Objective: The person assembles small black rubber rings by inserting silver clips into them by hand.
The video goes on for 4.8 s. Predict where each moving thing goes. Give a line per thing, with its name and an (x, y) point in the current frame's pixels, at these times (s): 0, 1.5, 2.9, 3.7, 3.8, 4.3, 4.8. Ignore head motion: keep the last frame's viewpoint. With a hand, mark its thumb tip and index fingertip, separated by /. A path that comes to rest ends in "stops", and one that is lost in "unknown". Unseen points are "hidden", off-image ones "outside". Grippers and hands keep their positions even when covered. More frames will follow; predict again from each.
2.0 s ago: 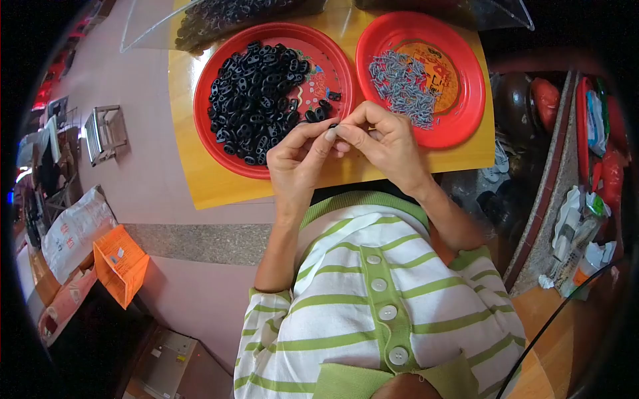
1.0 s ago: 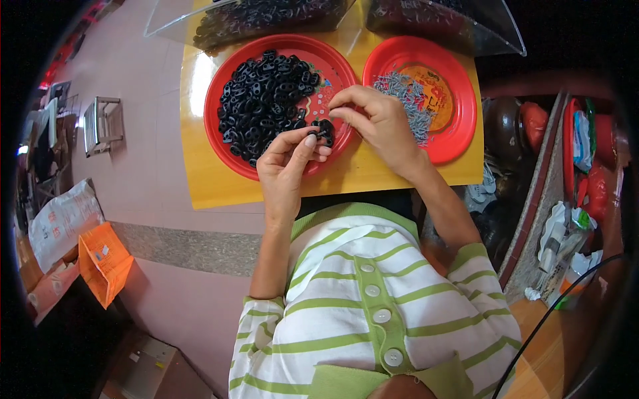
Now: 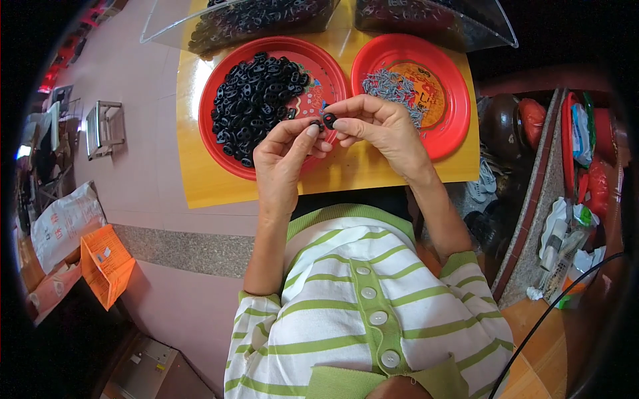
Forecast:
black oval ring piece: (315, 124) (335, 124) hidden hidden hidden hidden hidden
left hand: (312, 130)/(317, 121) (324, 127)/(323, 107) (323, 114)/(324, 104) (349, 135)/(352, 127) stops
right hand: (341, 122)/(330, 109) (343, 140)/(347, 118) (444, 76)/(444, 74) (434, 109)/(436, 104) (416, 118)/(418, 114) (373, 132)/(369, 128) (364, 134)/(364, 129)

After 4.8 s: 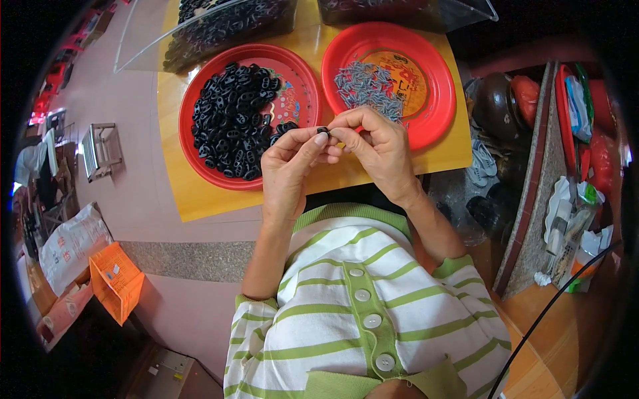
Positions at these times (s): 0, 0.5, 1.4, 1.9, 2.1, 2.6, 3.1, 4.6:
black oval ring piece: (323, 132) (319, 128) (278, 159) (279, 157) (276, 149) (283, 140) (291, 137) (295, 132)
black oval ring piece: hidden hidden (287, 129) (291, 128) (297, 129) (309, 136) (323, 128) (310, 127)
left hand: (318, 135)/(325, 130) (313, 133)/(320, 128) (272, 164)/(278, 157) (272, 162)/(279, 155) (272, 155)/(278, 147) (279, 146)/(284, 139) (286, 143)/(291, 137) (292, 138)/(295, 132)
right hand: (337, 132)/(337, 127) (337, 130)/(333, 125) (298, 129)/(291, 117) (298, 132)/(291, 121) (305, 128)/(296, 122) (319, 136)/(307, 126) (330, 131)/(320, 121) (321, 128)/(313, 117)

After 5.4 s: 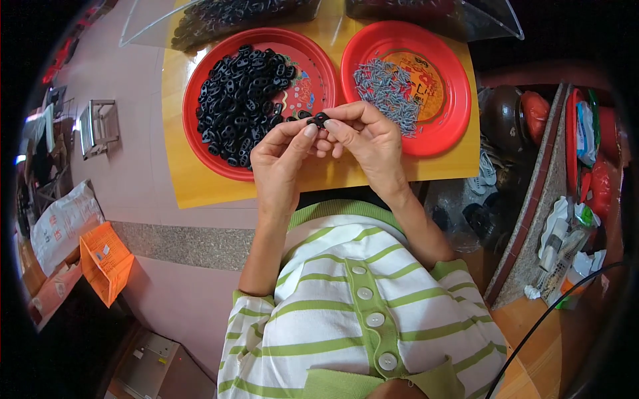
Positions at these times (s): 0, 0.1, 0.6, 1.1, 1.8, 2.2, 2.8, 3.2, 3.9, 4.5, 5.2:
black oval ring piece: (313, 122) (311, 122) (318, 119) (313, 118) (326, 122) (330, 137) (324, 160) hidden hidden hidden hidden
black oval ring piece: (321, 119) (320, 119) (323, 116) (315, 116) (328, 120) (333, 135) (326, 159) hidden hidden hidden hidden
small silver clip: hidden hidden hidden hidden hidden hidden hidden hidden (413, 100) (389, 110) (350, 128)
left hand: (309, 128)/(314, 121) (306, 129)/(310, 120) (313, 125)/(319, 121) (298, 119)/(303, 124) (310, 124)/(316, 121) (321, 141)/(322, 123) (316, 165)/(315, 149) (283, 111)/(277, 106) (293, 117)/(293, 108) (295, 113)/(293, 103) (309, 131)/(312, 121)
right hand: (333, 123)/(329, 113) (331, 123)/(327, 114) (333, 121)/(328, 112) (323, 132)/(327, 105) (331, 135)/(334, 111) (333, 153)/(340, 131) (324, 173)/(330, 158) outside (424, 102)/(426, 99) (428, 105)/(433, 101) (361, 130)/(357, 125)

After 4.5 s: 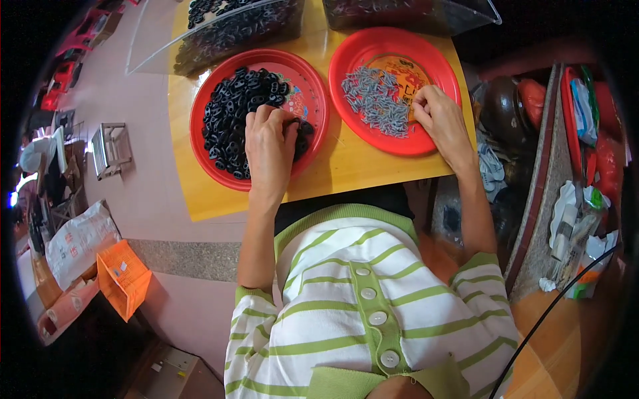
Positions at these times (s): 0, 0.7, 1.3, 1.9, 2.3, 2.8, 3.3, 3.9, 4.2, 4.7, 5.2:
black oval ring piece: hidden (307, 141) (318, 147) (319, 147) (307, 159) (314, 163) (302, 152) (315, 135) stops
black oval ring piece: hidden hidden (307, 128) (307, 128) (307, 128) (301, 126) (301, 120) (319, 119) (328, 115) (324, 120) (321, 121)
small silver clip: (379, 114) (341, 135) (322, 138) hidden hidden hidden hidden hidden (323, 124) (321, 127) hidden
left hand: (292, 126)/(289, 117) (303, 141)/(305, 131) (308, 151)/(319, 142) (315, 151)/(325, 147) (304, 158)/(311, 152) (309, 166)/(316, 157) (296, 155)/(303, 147) (308, 138)/(315, 128) (311, 134)/(317, 125) stops
right hand: (418, 105)/(423, 100) (351, 136)/(346, 131) (333, 137)/(326, 131) (331, 147)/(326, 142) (322, 128)/(318, 120) (307, 131)/(303, 118) (306, 119)/(302, 109) (329, 123)/(326, 114) (337, 117)/(334, 112) (337, 122)/(333, 116) (331, 124)/(327, 115)

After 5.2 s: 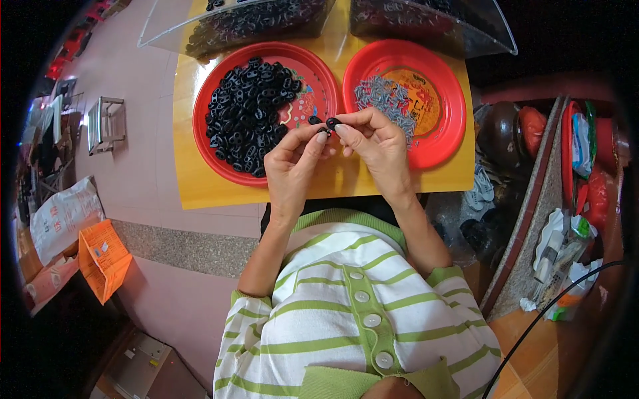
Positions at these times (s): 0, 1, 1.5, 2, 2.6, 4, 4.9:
black oval ring piece: (332, 124) (331, 121) (332, 121) (334, 119) (337, 127) (328, 143) hidden
left hand: (321, 137)/(325, 127) (321, 134)/(328, 124) (324, 133)/(329, 124) (328, 129)/(334, 120) (325, 134)/(330, 128) (322, 154)/(320, 135) (337, 150)/(343, 138)
right hand: (342, 129)/(338, 119) (342, 125)/(338, 118) (343, 124)/(340, 118) (345, 124)/(341, 117) (340, 140)/(344, 123) (335, 155)/(335, 138) outside

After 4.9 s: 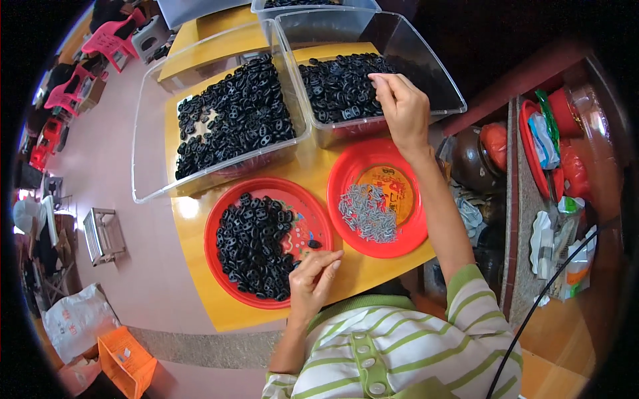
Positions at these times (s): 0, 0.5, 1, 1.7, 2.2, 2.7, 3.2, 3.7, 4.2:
left hand: (337, 264)/(338, 254) (333, 263)/(334, 254) (328, 253)/(328, 244) (327, 250)/(330, 242) (325, 249)/(325, 241) (320, 245)/(322, 235) (318, 244)/(321, 234) (323, 245)/(325, 235) (323, 247)/(326, 238)
right hand: (374, 81)/(374, 73) (375, 80)/(374, 84) (386, 152)/(402, 123) (358, 324)/(355, 310) (367, 327)/(363, 321) (353, 326)/(354, 314) (349, 308)/(353, 297) (355, 349)/(354, 340) (350, 320)/(348, 310)

